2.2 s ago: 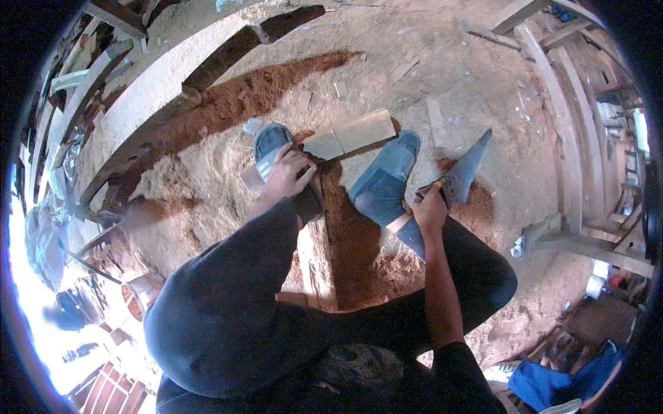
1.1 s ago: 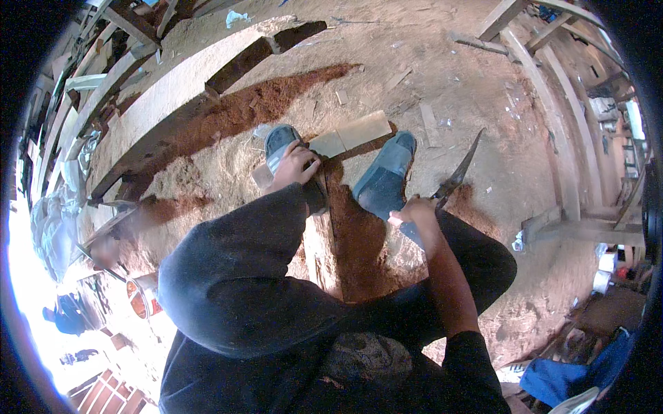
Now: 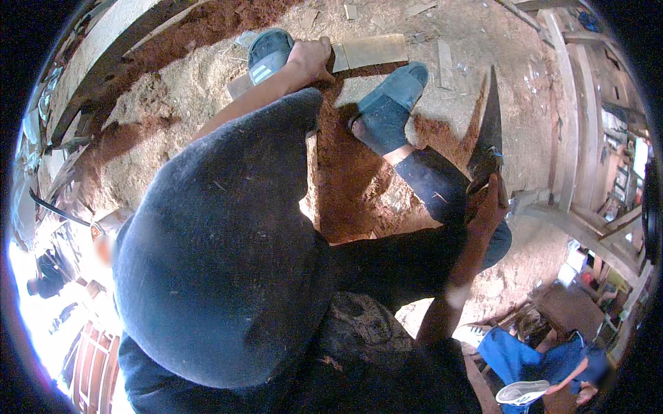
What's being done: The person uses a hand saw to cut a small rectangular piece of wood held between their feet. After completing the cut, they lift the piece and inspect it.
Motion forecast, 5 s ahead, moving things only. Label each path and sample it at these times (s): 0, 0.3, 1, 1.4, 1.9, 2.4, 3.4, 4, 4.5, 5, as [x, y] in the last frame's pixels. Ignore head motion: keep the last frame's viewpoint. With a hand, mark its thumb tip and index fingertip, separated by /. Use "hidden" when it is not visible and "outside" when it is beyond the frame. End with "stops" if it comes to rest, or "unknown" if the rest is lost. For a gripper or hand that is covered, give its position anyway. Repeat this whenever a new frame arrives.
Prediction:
hand saw: [487, 140] [472, 136] [475, 121] [459, 104] stops
long thick wooden block: [326, 59] [340, 61] [375, 25] outside outside [275, 8] outside [301, 8] outside [269, 10]
left hand: [331, 79]/[320, 46] [330, 84]/[327, 51] [379, 48]/[366, 5] outside outside outside/[269, 29] [256, 8]/[268, 30] [295, 14]/[278, 39] [256, 29]/[261, 33] [249, 24]/[270, 33]
right hand: [491, 178]/[488, 177] [470, 193]/[471, 185] [486, 153]/[476, 157] [349, 82]/[402, 67] [291, 50]/[308, 41] [287, 47]/[312, 52] [253, 89]/[280, 51] [304, 69]/[324, 68] [286, 58]/[299, 48] [298, 46]/[300, 53]

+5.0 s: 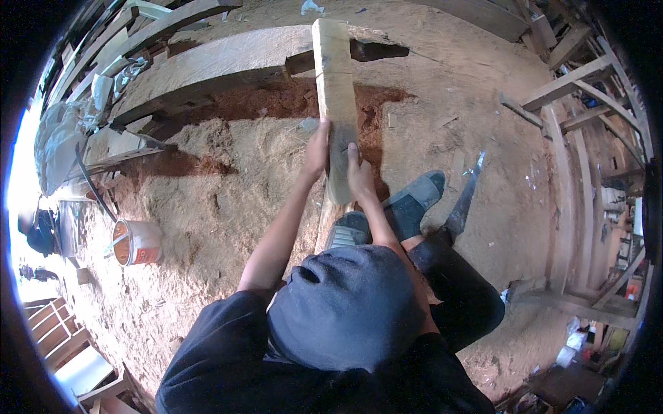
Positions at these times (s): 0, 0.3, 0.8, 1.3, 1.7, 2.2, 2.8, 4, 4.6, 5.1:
long thick wooden block: [337, 109] [351, 111] [351, 98] [334, 102] [336, 102] [355, 118] [360, 109] [373, 162] [337, 172] [336, 194]
left hand: [324, 117]/[332, 127] [339, 113]/[361, 129] [339, 117]/[338, 124] [325, 108]/[324, 122] [330, 111]/[320, 127] [355, 117]/[365, 129] [357, 123]/[356, 139] [374, 182]/[356, 159] [336, 181]/[318, 167] [339, 208]/[320, 190]
right hand: [353, 145]/[350, 150] [369, 152]/[338, 162] [355, 151]/[359, 150] [346, 140]/[349, 150] [348, 136]/[353, 145] [373, 151]/[347, 166] [352, 163]/[369, 164] [355, 191]/[362, 181] [367, 218]/[368, 217] [365, 217]/[367, 216]

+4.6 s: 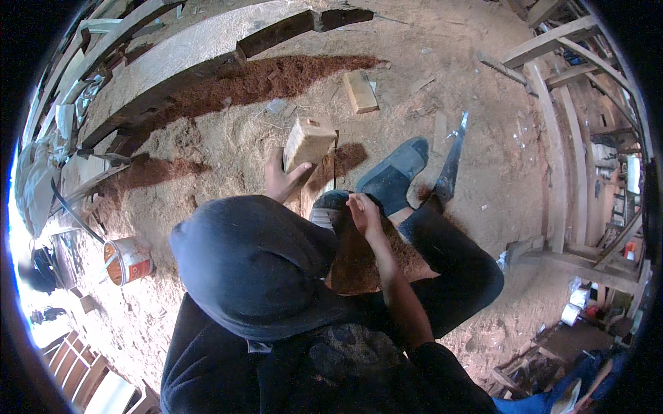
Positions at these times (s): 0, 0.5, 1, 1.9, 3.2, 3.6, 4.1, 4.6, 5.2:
long thick wooden block: [307, 153] [306, 168] [295, 168] [300, 168] [337, 148] [332, 144] [341, 151] [339, 146] [336, 141]
thin wooden slat: [440, 132] [440, 132] [440, 132] [433, 125] [379, 144] [354, 116] [378, 79] [358, 104] [416, 98]
left hand: [306, 163]/[286, 150] [315, 189]/[293, 174] [320, 187]/[299, 168] [312, 193]/[290, 181] [353, 156]/[334, 128] [350, 158]/[342, 123] [350, 166]/[353, 137] [347, 163]/[350, 128] [347, 160]/[346, 126]
right hand: [346, 195]/[347, 194] [344, 194]/[347, 192] [445, 146]/[453, 145] [431, 142]/[442, 142] [397, 163]/[405, 135] [377, 136]/[386, 120] [395, 113]/[404, 96] [395, 123]/[403, 110] [417, 123]/[426, 108]

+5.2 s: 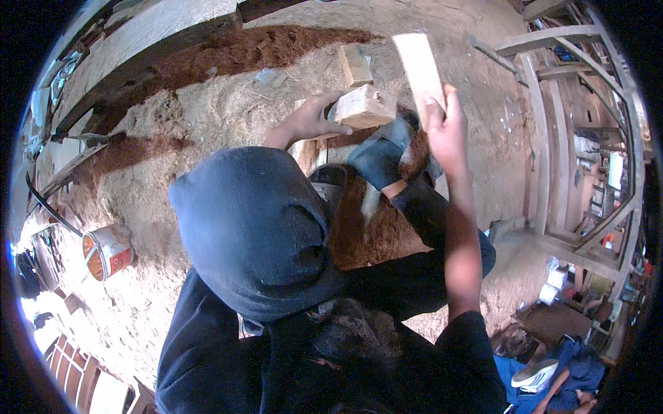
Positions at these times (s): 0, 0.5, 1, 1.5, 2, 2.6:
long thick wooden block: [358, 110] [309, 127] [304, 110] [302, 116] [291, 137] [291, 137]
short wooden block: [355, 64] [355, 64] [355, 64] [354, 65] [325, 105] [343, 119]
thin wooden slat: [421, 76] [457, 110] stops
left hand: [349, 133]/[348, 98] [312, 140]/[305, 114] [298, 141]/[283, 108] [308, 149]/[294, 118] [310, 128]/[281, 79] [332, 140]/[322, 89]
right hand: [425, 100]/[434, 86] [424, 177]/[426, 174] [374, 94]/[393, 82] [356, 84]/[366, 77] [348, 115]/[336, 87] [351, 150]/[360, 110]

